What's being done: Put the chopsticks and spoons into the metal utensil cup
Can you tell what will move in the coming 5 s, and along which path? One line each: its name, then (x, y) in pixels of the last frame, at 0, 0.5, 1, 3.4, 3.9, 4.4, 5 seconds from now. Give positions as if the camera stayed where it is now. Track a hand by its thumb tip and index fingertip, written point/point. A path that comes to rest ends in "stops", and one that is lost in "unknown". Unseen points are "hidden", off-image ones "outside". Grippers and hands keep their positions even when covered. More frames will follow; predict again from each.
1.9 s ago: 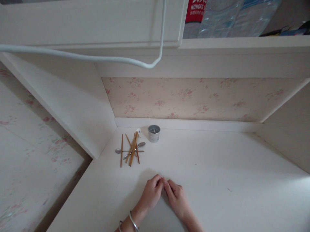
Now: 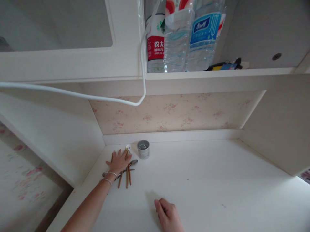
metal utensil cup: (143, 149) (143, 149) (143, 149) (165, 192) stops
wooden chopstick: (127, 169) (126, 171) hidden (118, 207) stops
dark wooden chopstick: (129, 169) (130, 171) (127, 192) (123, 213) stops
wooden chopstick: (111, 162) (115, 164) (107, 191) (97, 216) (97, 216) (103, 213) (112, 221)
large metal spoon: (130, 165) (132, 164) (132, 182) (127, 203) stops
slim metal spoon: (119, 172) (118, 172) (116, 187) (114, 206) stops
white ceramic spoon: (129, 149) (129, 148) (134, 163) (138, 177) stops
left hand: (131, 155)/(128, 149) (136, 154)/(134, 150) (139, 173)/(136, 165) outside (111, 220)/(111, 218) (115, 194)/(115, 192) (127, 194)/(124, 199)
right hand: (155, 200)/(158, 215) (157, 198)/(159, 213) (156, 200)/(158, 215) (171, 206)/(171, 202) (169, 209)/(166, 202) (190, 198)/(187, 194) (187, 200)/(183, 198)

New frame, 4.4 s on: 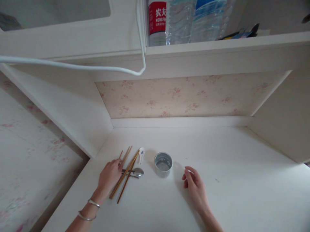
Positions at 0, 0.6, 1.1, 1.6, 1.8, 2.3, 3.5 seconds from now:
wooden chopstick: (124, 174) (126, 174) (125, 176) (126, 173) (130, 154) (162, 139) (163, 149)
left hand: (122, 163)/(122, 162) (131, 164)/(130, 168) (132, 164)/(131, 166) (132, 163)/(130, 166) (134, 151)/(133, 152) (163, 137)/(163, 136) (165, 148)/(164, 146)
right hand: (186, 170)/(184, 167) (182, 171)/(180, 170) stops

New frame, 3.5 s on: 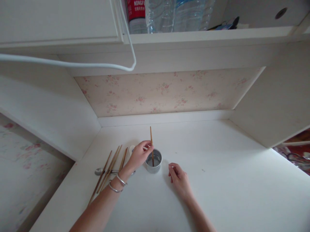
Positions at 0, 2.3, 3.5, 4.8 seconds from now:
wooden chopstick: (121, 171) (121, 152) (153, 145) (152, 146)
left hand: (154, 146)/(153, 143) (149, 186)/(150, 188) (149, 184)/(150, 188) (120, 173)/(121, 175)
right hand: (170, 166)/(168, 166) (118, 158)/(123, 145) (152, 146)/(151, 145) (169, 158)/(169, 157)

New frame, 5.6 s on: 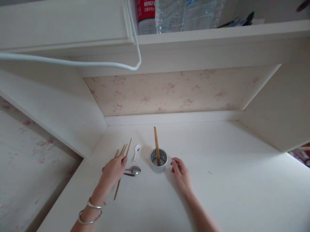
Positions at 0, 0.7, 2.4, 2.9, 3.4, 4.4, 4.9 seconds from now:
dark wooden chopstick: (133, 164) (151, 139) (156, 145) stops
wooden chopstick: (118, 166) (118, 166) (118, 166) (117, 166) (118, 164) (160, 144) (159, 145)
right hand: (174, 161)/(171, 160) (174, 160)/(171, 160) (119, 170)/(119, 168) (117, 161)/(118, 158) (117, 160)/(117, 152) (160, 144)/(157, 145) (163, 148)/(162, 144)

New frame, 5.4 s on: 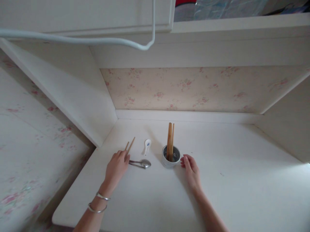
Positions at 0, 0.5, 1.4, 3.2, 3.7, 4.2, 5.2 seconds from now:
wooden chopstick: (124, 159) (127, 153) (166, 135) (169, 140) stops
wooden chopstick: (119, 168) (119, 168) (119, 168) (117, 167) (119, 165) (153, 141) (176, 139)
left hand: (128, 155)/(128, 155) (131, 148)/(131, 149) (168, 136)/(168, 134) (163, 171)/(157, 177) (162, 172)/(156, 177) (162, 169)/(158, 175) (162, 168)/(157, 175)
right hand: (185, 158)/(183, 156) (186, 158)/(183, 157) (187, 158)/(184, 156) (113, 169)/(116, 166) (116, 171)/(115, 171) (146, 154)/(155, 131) (175, 144)/(173, 144)

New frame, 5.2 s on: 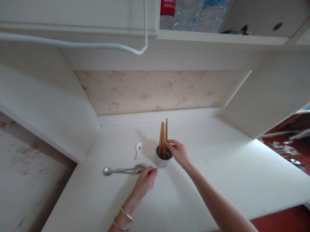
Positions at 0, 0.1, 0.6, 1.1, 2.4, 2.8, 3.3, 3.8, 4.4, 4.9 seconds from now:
large metal spoon: (133, 169) (133, 169) (133, 169) (132, 169) (126, 175) (127, 178) (130, 177) (133, 164) (139, 169) (138, 148)
left hand: (158, 169)/(154, 177) (158, 168)/(154, 177) (157, 170)/(154, 178) (127, 168)/(126, 180) (125, 171)/(125, 179) (127, 170)/(127, 178) (128, 167)/(128, 176) (136, 156)/(132, 161) (145, 157)/(145, 154) (150, 146)/(151, 148)
right hand: (167, 142)/(165, 142) (167, 143)/(165, 144) (167, 147)/(165, 142) (177, 153)/(173, 154) (173, 156)/(171, 155) stops

